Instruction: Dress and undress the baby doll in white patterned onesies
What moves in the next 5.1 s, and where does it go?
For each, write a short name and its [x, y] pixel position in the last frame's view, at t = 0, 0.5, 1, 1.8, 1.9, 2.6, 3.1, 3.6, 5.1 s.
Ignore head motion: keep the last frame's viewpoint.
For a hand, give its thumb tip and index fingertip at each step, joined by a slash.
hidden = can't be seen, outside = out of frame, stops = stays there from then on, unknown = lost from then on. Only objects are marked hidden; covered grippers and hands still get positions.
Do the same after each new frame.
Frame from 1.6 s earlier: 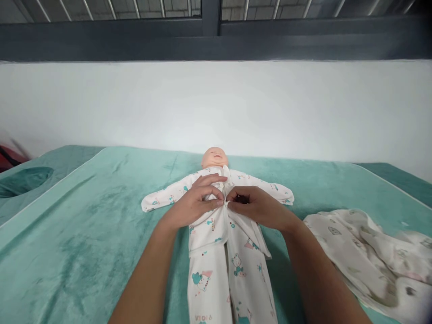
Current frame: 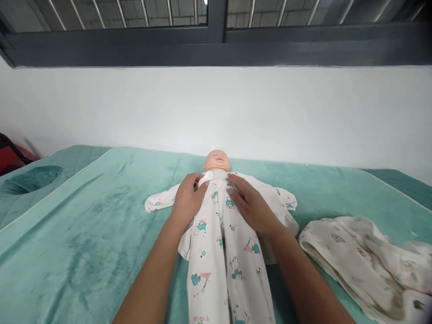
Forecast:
baby doll: [217, 178] [217, 178] [217, 178] [217, 178] [214, 178] [219, 175] [221, 173] [235, 177] [230, 178]
white baby top with teal print: [260, 198] [184, 208] [173, 206] [183, 217] [183, 220] [182, 221] [184, 222] [191, 219] [189, 217]
left hand: [207, 182]/[206, 178] [168, 182]/[171, 175] [200, 181]/[203, 174] [180, 185]/[185, 179] [180, 184]/[185, 179] [178, 183]/[182, 179] [179, 184]/[183, 178] [175, 186]/[180, 182] [176, 190]/[178, 177]
right hand: [234, 189]/[228, 179] [243, 185]/[240, 176] [247, 185]/[241, 175] [235, 178]/[231, 172] [213, 180]/[208, 174] [187, 189]/[186, 190] [188, 192]/[188, 187] [205, 180]/[209, 173] [255, 188]/[253, 180]

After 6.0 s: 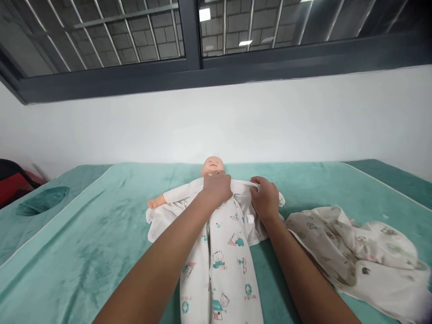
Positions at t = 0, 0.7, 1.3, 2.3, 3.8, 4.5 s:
baby doll: [209, 184] [208, 185] [193, 182] [200, 187] [203, 193] [203, 193]
white baby top with teal print: [248, 212] [253, 215] [248, 213] [250, 213] [238, 202] [238, 202]
left hand: [229, 190]/[229, 182] [239, 195]/[240, 190] [223, 186]/[224, 180] [236, 189]/[235, 183] [186, 217]/[177, 217] [185, 214]/[175, 218]
right hand: [255, 188]/[251, 181] [250, 185]/[249, 187] [260, 181]/[257, 183] [262, 179]/[261, 178] [216, 203]/[227, 203] [221, 206]/[224, 203]

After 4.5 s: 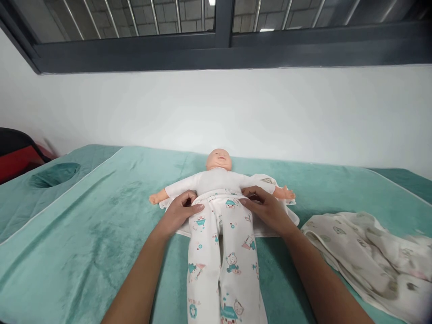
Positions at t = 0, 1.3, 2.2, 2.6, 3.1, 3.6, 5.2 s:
left hand: [204, 204]/[191, 207] [203, 203]/[191, 206] [203, 203]/[191, 206] [203, 202]/[191, 206] [203, 202]/[192, 206] [205, 218]/[200, 209] unknown
right hand: [242, 199]/[243, 197] [243, 198]/[235, 187] [257, 186]/[248, 190] [255, 187]/[246, 191] [260, 184]/[251, 188] [239, 206]/[241, 196] unknown

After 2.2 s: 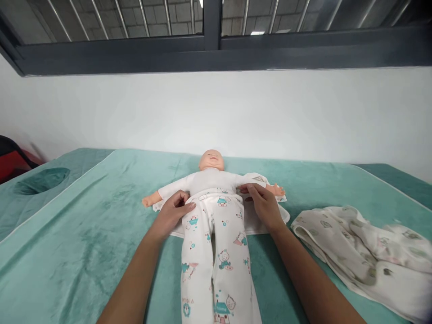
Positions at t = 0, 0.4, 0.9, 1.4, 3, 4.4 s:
left hand: [196, 203]/[185, 207] [196, 203]/[184, 207] [195, 203]/[185, 207] [198, 218]/[193, 209] unknown
right hand: [248, 184]/[240, 189] [246, 186]/[238, 190] [251, 183]/[243, 187] [231, 205]/[233, 195] unknown

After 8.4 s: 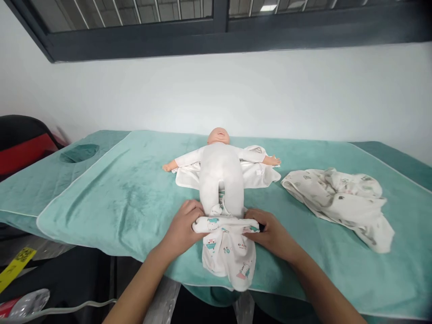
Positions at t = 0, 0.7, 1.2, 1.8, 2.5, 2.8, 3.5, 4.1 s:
baby doll: [221, 171] [221, 171] [221, 171] [221, 171] [221, 171] [230, 174] [166, 148] [151, 152]
white baby pants with teal print: [227, 245] [222, 261] [235, 231] [202, 195] [198, 207] [201, 213] stops
left hand: [214, 230]/[205, 226] [214, 286]/[215, 249] [205, 217]/[215, 208] [156, 102]/[162, 102] [192, 183]/[191, 172] [211, 168]/[215, 171] [130, 143]/[148, 146] [138, 155]/[137, 148]
right hand: [240, 232]/[249, 234] [245, 292]/[232, 254] [266, 220]/[243, 236] [223, 139]/[224, 141] [223, 149]/[229, 148] [219, 142]/[223, 149] [169, 122]/[170, 127] [195, 138]/[203, 144]

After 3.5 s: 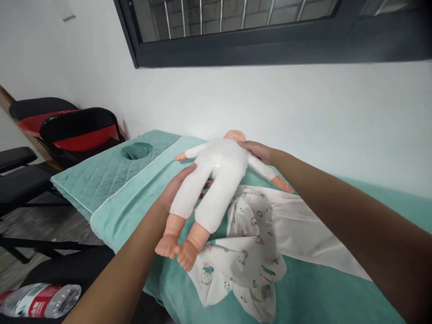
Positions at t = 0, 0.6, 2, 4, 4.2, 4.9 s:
baby doll: [219, 167] [209, 174] stops
white baby top with teal print: [297, 225] [297, 225] outside hidden hidden hidden
white baby pants with teal print: [243, 254] [243, 254] [331, 194] hidden hidden hidden
left hand: [198, 165]/[214, 171] [201, 180]/[200, 170] unknown
right hand: [238, 143]/[232, 146] [260, 164]/[265, 172] outside [421, 323]/[399, 300] outside unknown

